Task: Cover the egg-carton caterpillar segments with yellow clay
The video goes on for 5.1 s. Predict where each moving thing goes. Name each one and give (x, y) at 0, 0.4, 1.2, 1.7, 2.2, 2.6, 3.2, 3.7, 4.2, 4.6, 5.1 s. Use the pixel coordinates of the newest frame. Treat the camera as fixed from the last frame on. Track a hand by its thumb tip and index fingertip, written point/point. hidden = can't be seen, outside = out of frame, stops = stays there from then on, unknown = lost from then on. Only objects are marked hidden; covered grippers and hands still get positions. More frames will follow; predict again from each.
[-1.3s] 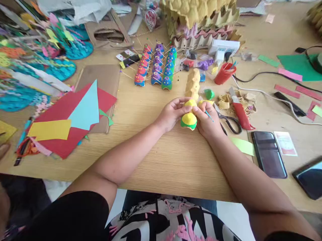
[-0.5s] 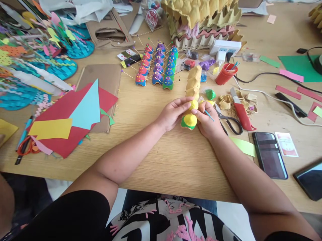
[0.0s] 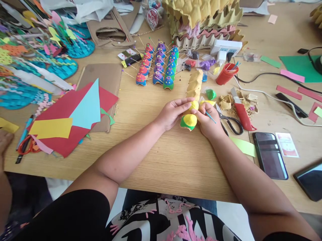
right hand: (188, 108)/(203, 114) (194, 109)/(203, 113) (197, 107)/(203, 114) (191, 108)/(205, 115) (197, 106)/(202, 114) (196, 106)/(202, 114) (196, 106)/(202, 114) (199, 104)/(201, 113) (201, 103)/(205, 111) (197, 106)/(205, 112) (203, 103)/(204, 111)

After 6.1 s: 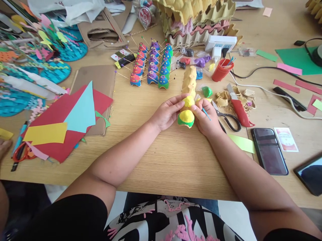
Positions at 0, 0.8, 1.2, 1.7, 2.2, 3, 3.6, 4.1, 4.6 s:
left hand: (189, 100)/(188, 95) (189, 105)/(190, 96) (193, 110)/(193, 98) (190, 106)/(192, 98) (188, 102)/(191, 97) (190, 104)/(191, 96) (186, 101)/(186, 99) (186, 100)/(185, 100) (187, 102)/(184, 102)
right hand: (192, 105)/(200, 111) (200, 99)/(197, 108) (195, 101)/(198, 109) (195, 101)/(198, 110) (196, 100)/(198, 109) (197, 99)/(198, 108) (189, 104)/(198, 113) (185, 105)/(197, 114) (181, 108)/(197, 115)

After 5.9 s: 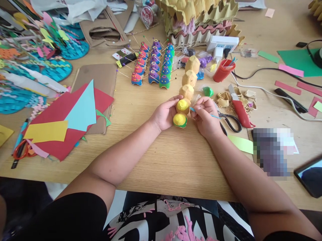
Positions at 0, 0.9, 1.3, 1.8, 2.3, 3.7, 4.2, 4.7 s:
right hand: (191, 104)/(198, 105) (185, 107)/(191, 110) (184, 105)/(191, 110) (187, 107)/(191, 111) (184, 106)/(190, 110) (188, 107)/(192, 110) (187, 108)/(190, 110) (185, 107)/(190, 110)

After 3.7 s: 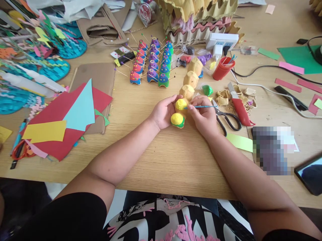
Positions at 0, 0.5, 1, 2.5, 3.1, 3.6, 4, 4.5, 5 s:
thin blue sculpting tool: (199, 106) (200, 108) (199, 109) (201, 111) (200, 112) (199, 112) (199, 112) (199, 111) (202, 112)

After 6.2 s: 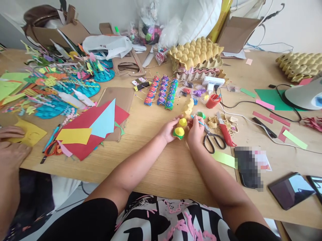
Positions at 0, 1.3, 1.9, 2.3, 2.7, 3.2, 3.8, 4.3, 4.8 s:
egg-carton caterpillar strip with yellow clay: (185, 117) (188, 113) (188, 112) (187, 111) stops
thin blue sculpting tool: (200, 123) (198, 124) (195, 124) (195, 124) (195, 123) (199, 124) (199, 128) (194, 126) (193, 127)
right hand: (198, 112)/(195, 120) (191, 119)/(191, 125) (188, 119)/(189, 125) (189, 118)/(190, 126) (188, 118)/(189, 126) (194, 116)/(192, 124) (197, 116)/(190, 119) (184, 118)/(189, 125) (182, 119)/(191, 125)

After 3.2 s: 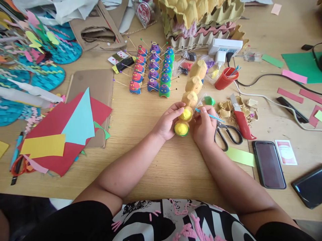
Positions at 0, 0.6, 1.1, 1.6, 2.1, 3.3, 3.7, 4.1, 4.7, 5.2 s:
thin blue sculpting tool: (209, 115) (208, 121) (202, 120) (201, 120) (200, 119) (200, 119) (202, 119) (202, 119) (201, 119) (204, 119)
right hand: (203, 106)/(198, 115) (206, 104)/(196, 109) (188, 111)/(194, 118) (185, 111)/(197, 117) (183, 112)/(197, 116) (185, 110)/(197, 115) (187, 109)/(197, 116) (192, 108)/(197, 115) stops

